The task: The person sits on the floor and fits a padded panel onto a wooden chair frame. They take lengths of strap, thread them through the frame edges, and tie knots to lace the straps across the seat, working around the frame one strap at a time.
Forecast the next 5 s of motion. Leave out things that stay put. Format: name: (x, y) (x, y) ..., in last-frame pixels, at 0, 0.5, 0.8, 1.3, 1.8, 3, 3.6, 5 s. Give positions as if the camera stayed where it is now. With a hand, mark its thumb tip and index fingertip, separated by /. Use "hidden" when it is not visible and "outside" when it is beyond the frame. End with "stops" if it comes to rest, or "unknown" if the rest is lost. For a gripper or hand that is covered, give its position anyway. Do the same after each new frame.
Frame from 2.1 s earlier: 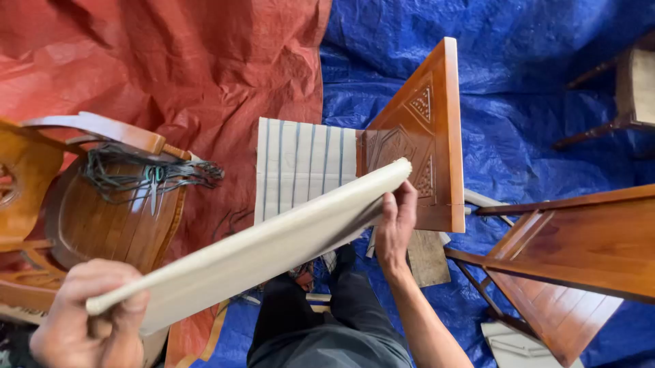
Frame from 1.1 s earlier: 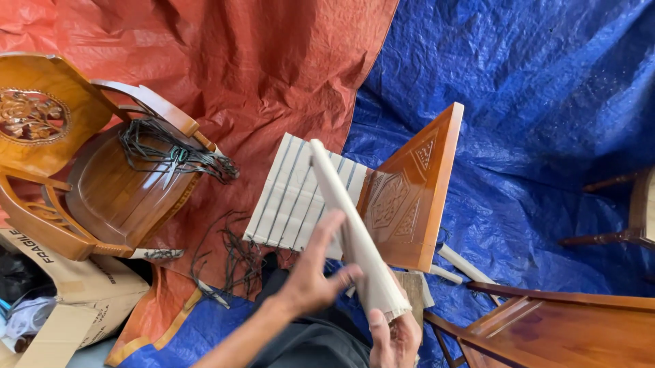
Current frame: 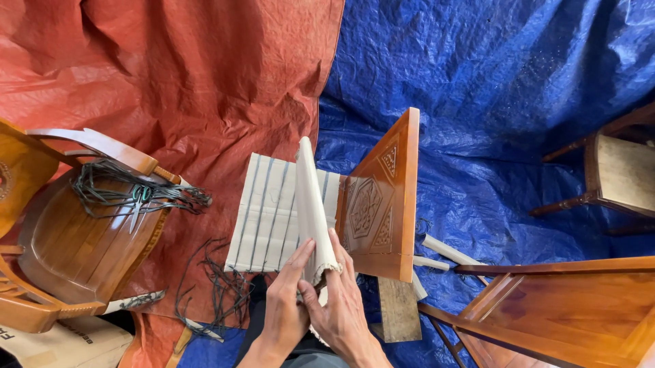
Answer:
large plain cream cardboard sheet: (313, 210) (300, 213) (311, 207) (339, 195) (335, 196) (320, 220) (263, 248) (321, 153)
left hand: (310, 283)/(308, 242) (318, 277)/(297, 236) (328, 277)/(309, 230) (304, 264)/(313, 225) (308, 256)/(310, 220) (213, 259)/(215, 208) (130, 279)/(142, 221) (303, 215)/(299, 186)
right hand: (303, 282)/(327, 240) (297, 297)/(315, 239) (299, 293)/(328, 239) (325, 263)/(355, 222) (342, 272)/(347, 233) (379, 237)/(416, 207) (453, 256)/(428, 257) (373, 183)/(338, 165)

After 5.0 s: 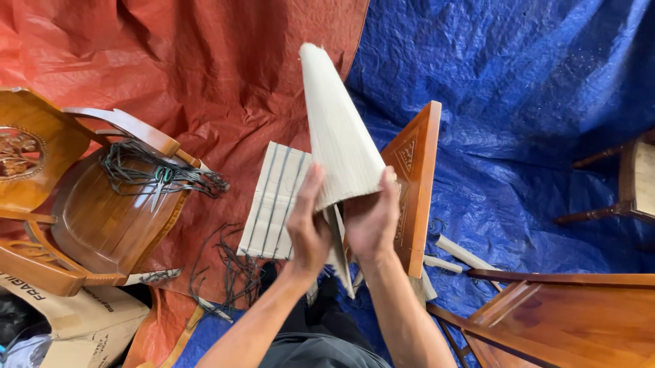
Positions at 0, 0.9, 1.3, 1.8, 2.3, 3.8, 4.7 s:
large plain cream cardboard sheet: (340, 138) (480, 103) (562, 136) (435, 198) (399, 176) (407, 183) (393, 189)
left hand: (318, 200)/(315, 169) (347, 153)/(366, 134) (397, 177)/(424, 158) (398, 251)/(414, 236) (377, 257)/(398, 214) (387, 255)/(373, 252) (274, 328)/(274, 331)
right hand: (391, 171)/(356, 151) (643, 124)/(618, 92) outside (462, 271)/(452, 262) (446, 243)/(458, 228) (413, 243)/(431, 242) (400, 262)/(424, 257)

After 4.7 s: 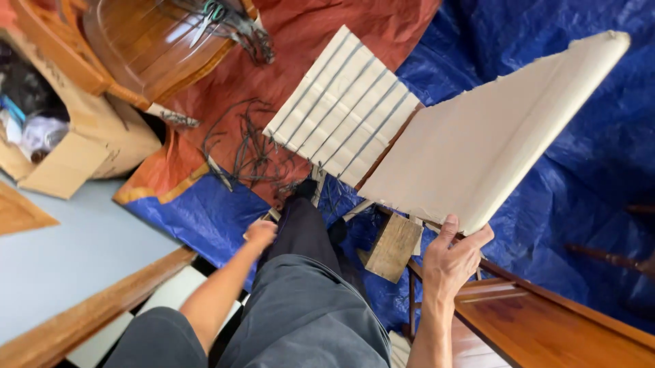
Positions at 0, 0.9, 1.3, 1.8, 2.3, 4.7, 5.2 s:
large plain cream cardboard sheet: (486, 138) (471, 200) (494, 207) (496, 207) (481, 194) (476, 220) (476, 220)
bundle of gray plastic straps: hidden hidden hidden hidden hidden (302, 214) (344, 246)
left hand: (274, 226)/(274, 229) (262, 255)/(263, 253) (276, 225)/(277, 221) (312, 235)/(311, 230) (281, 246)/(282, 242) (317, 221)/(319, 224) (346, 265)/(339, 257)
right hand: (452, 216)/(478, 221) (460, 241)/(510, 230) (472, 235)/(512, 231) (483, 231)/(520, 227) (488, 231)/(508, 219) unknown

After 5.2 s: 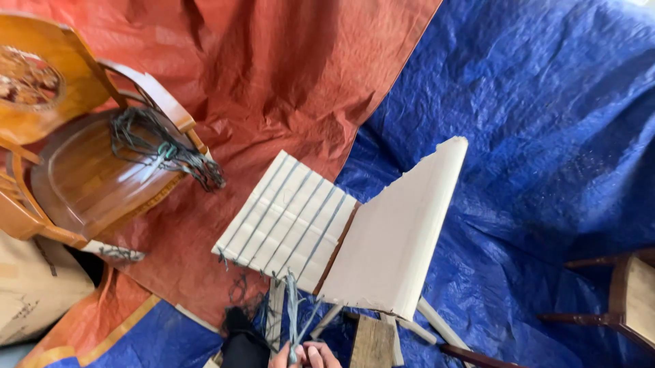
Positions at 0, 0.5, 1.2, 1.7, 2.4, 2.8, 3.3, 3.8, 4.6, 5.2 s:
bundle of gray plastic straps: (295, 322) (318, 303) (337, 311) (334, 319) (395, 336) outside outside (385, 331) (387, 308) (387, 298)
left hand: (299, 345)/(291, 337) (306, 353)/(308, 327) (323, 367)/(328, 343) outside/(331, 351) outside (302, 339)/(294, 333) (254, 296)/(245, 296) (350, 351)/(378, 344) (305, 268)/(332, 258) (400, 313)/(410, 305)
right hand: (310, 347)/(306, 345) (309, 344)/(300, 337) (327, 348)/(319, 348) (328, 351)/(321, 352) (406, 340)/(392, 345) (514, 359)/(495, 361) outside outside/(374, 354) (431, 344)/(421, 345) (424, 343)/(409, 344)

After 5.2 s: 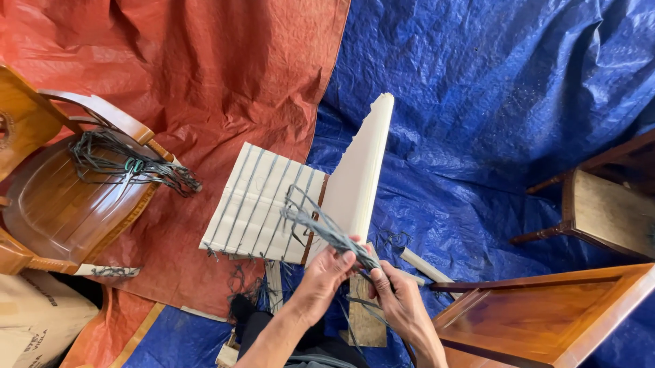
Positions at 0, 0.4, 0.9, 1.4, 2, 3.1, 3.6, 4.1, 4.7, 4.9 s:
bundle of gray plastic straps: (338, 240) (335, 255) (342, 272) (353, 270) (335, 276) (444, 299) (404, 313) (401, 317) (400, 283) (379, 272)
left hand: (348, 249)/(357, 241) (340, 262)/(345, 253) (311, 256)/(317, 257) (284, 262)/(288, 274) (155, 242)/(182, 255) (136, 260)/(148, 265) outside/(17, 292) (69, 237)/(93, 241) (340, 274)/(340, 284) (351, 292)/(347, 304)
right hand: (375, 270)/(366, 275) (360, 269)/(355, 273) (392, 256)/(383, 263) (421, 253)/(408, 254) (471, 253)/(468, 251) (645, 299)/(643, 318) (646, 296)/(633, 299) unknown

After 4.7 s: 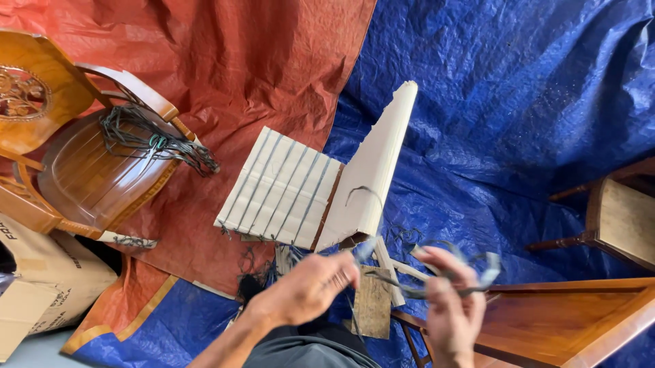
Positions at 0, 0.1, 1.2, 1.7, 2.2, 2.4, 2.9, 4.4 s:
bundle of gray plastic straps: (414, 284) (393, 272) (474, 271) (476, 289) (417, 273) (422, 273) (448, 149) (348, 220)
left hand: (354, 270)/(352, 281) (364, 289)/(358, 301) (201, 201)/(214, 212) (320, 246)/(319, 231) (322, 274)/(315, 272) (297, 250)/(290, 253) (362, 61)/(352, 78) (340, 221)/(336, 228)
right hand: (440, 279)/(437, 258) (379, 286)/(371, 262) (633, 309)/(607, 305) (469, 276)/(453, 276) (474, 283)/(467, 288) (525, 290)/(511, 302) (501, 141)/(494, 145) (355, 237)/(360, 232)

